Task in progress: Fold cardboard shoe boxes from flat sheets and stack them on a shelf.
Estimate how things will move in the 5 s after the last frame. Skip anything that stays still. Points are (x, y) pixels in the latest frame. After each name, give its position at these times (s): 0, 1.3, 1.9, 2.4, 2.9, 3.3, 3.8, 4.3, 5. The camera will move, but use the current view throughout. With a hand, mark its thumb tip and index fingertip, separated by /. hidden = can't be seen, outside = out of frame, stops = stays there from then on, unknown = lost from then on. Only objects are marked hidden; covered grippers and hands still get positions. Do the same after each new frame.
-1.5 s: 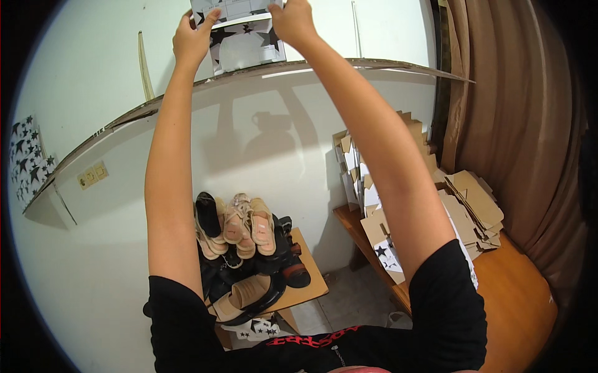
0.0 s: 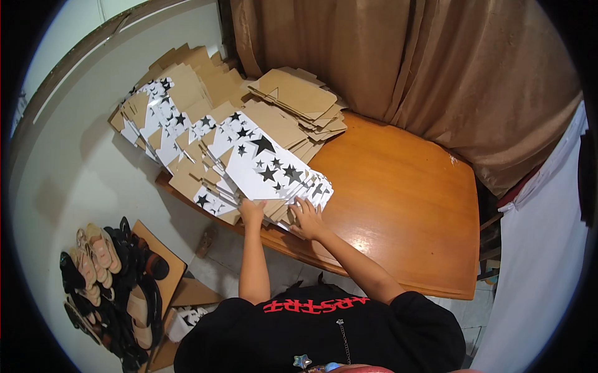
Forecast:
white shoe box with black stars: (262, 157) (401, 188) (397, 198) (396, 200) (395, 201) stops
left hand: (266, 200)/(256, 204) (338, 170)/(341, 161) (353, 186)/(341, 175) (365, 216)/(344, 174) (376, 220)/(371, 191) (375, 227)/(373, 205) (376, 226)/(378, 196) (346, 180)/(334, 167) (375, 212)/(373, 201)
right hand: (294, 228)/(294, 205) (435, 208)/(438, 207) (433, 228)/(458, 217) (427, 212)/(436, 196) (424, 218)/(435, 210) (444, 217)/(439, 216) (402, 218)/(422, 201) (404, 209)/(424, 204) (405, 210)/(424, 204)

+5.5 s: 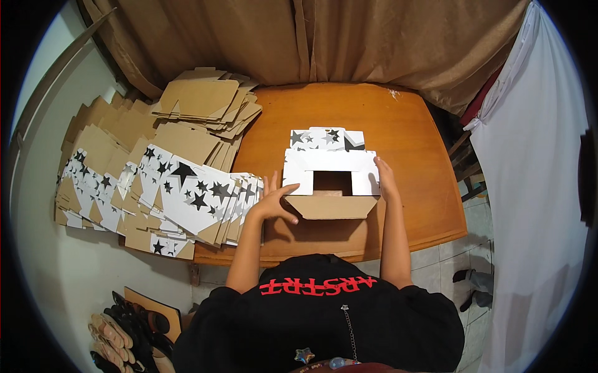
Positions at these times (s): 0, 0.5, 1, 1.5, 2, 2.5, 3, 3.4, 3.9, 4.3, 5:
white shoe box with black stars: (331, 178) (330, 173) (327, 171) (330, 157) (306, 137) (317, 154) (319, 159) (317, 159) (318, 157) stops
left hand: (294, 225)/(297, 188) (302, 175)/(282, 161) (303, 180)/(275, 160) (293, 183)/(286, 153) (329, 174)/(339, 146) (347, 196)/(355, 186) (289, 169)/(268, 158) (292, 175)/(284, 171) (300, 186)/(284, 170) (297, 186)/(283, 171) (303, 178)/(303, 163)
right hand: (377, 158)/(373, 159) (354, 168)/(371, 157) (342, 174)/(361, 151) (305, 179)/(302, 127) (365, 148)/(359, 132) (378, 143)/(381, 142) (383, 128)/(369, 130) (335, 174)/(349, 160) (334, 173)/(339, 160) (334, 171)/(338, 159) (326, 179)/(331, 164)

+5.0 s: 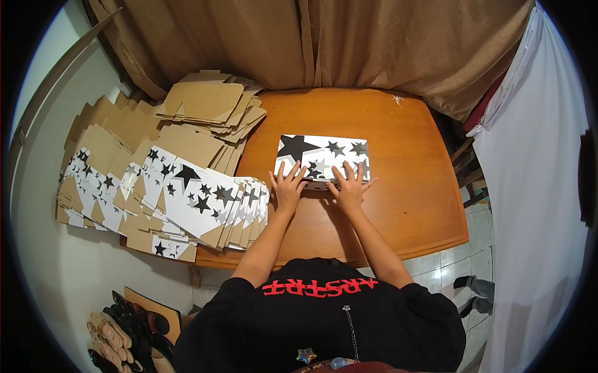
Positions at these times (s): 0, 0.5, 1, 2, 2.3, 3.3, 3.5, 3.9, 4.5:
white shoe box with black stars: (323, 160) (320, 157) (299, 169) hidden hidden hidden hidden hidden hidden
left hand: (306, 183)/(306, 168) (310, 179)/(307, 165) (275, 186)/(271, 167) unknown
right hand: (329, 184)/(334, 169) (327, 179)/(335, 168) (344, 171)/(351, 149) unknown

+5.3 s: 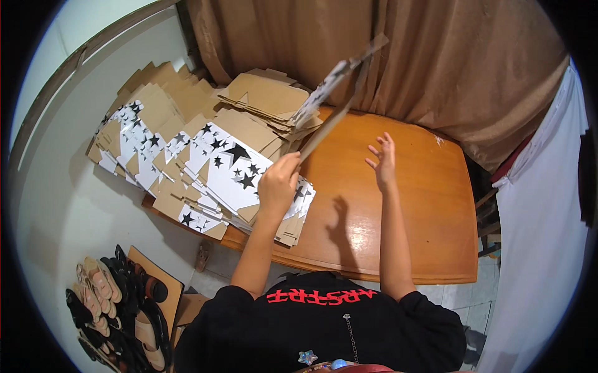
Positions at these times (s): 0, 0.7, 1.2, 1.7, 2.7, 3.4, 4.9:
white shoe box with black stars: (327, 104) (371, 189) (367, 187) stops
left hand: (298, 170)/(299, 162) (342, 187)/(335, 182) (311, 167)/(306, 164) (337, 187)/(320, 173) (350, 215)/(349, 176) (357, 217)/(351, 183) (355, 206)/(351, 183)
right hand: (383, 144)/(383, 135) (420, 196)/(430, 193) (433, 193)/(432, 186) (419, 199)/(422, 186) (401, 204)/(406, 188) (391, 191)/(404, 177) (382, 189)/(404, 177)

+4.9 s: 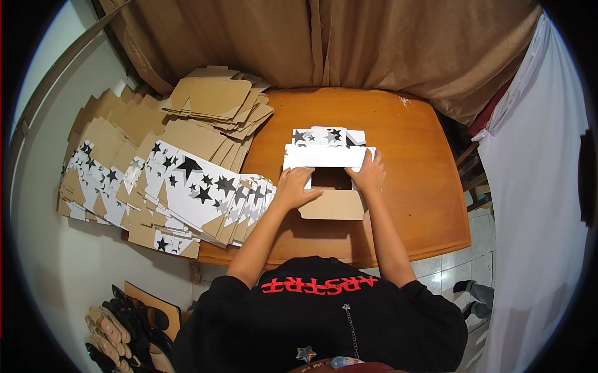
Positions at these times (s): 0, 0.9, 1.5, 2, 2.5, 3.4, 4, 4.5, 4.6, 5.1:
white shoe box with black stars: (330, 174) (331, 169) (332, 170) (335, 160) (320, 116) (336, 165) (326, 173) stops
left hand: (321, 195)/(312, 171) (311, 168)/(293, 153) (314, 176)/(288, 151) (299, 185)/(289, 153) (315, 155)/(288, 111) (333, 195)/(334, 176) (296, 180)/(278, 171) (295, 183)/(278, 176) (296, 188)/(285, 181) (321, 201)/(319, 192)
right hand: (349, 169)/(371, 151) (357, 162)/(371, 153) (353, 173)/(369, 156) (309, 184)/(305, 137) (332, 155)/(353, 107) (385, 141)/(384, 145) (386, 148)/(370, 153) (368, 179)/(365, 168) (366, 180)/(363, 169) (349, 182)/(374, 155)

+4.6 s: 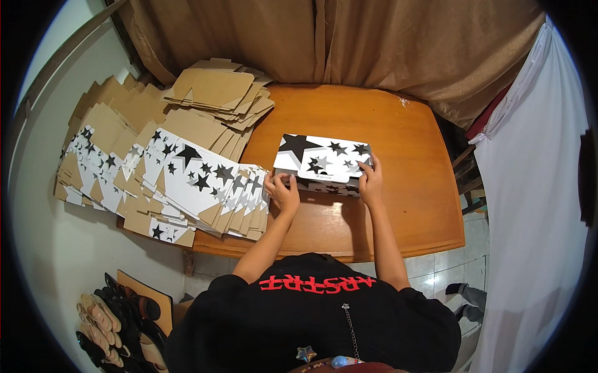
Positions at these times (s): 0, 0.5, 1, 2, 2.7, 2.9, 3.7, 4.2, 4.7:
left hand: (294, 180)/(283, 173) (318, 194)/(317, 185) (312, 197)/(317, 190) (302, 178)/(302, 167) (305, 182)/(304, 170) (306, 182)/(304, 169) (306, 182)/(308, 174) stops
right hand: (363, 175)/(360, 164) (346, 175)/(372, 150) (348, 175)/(358, 167) (336, 180)/(341, 168) (334, 185)/(337, 171) (333, 183)/(335, 171) (321, 192)/(329, 180) (320, 180)/(324, 178) (319, 181)/(324, 178)

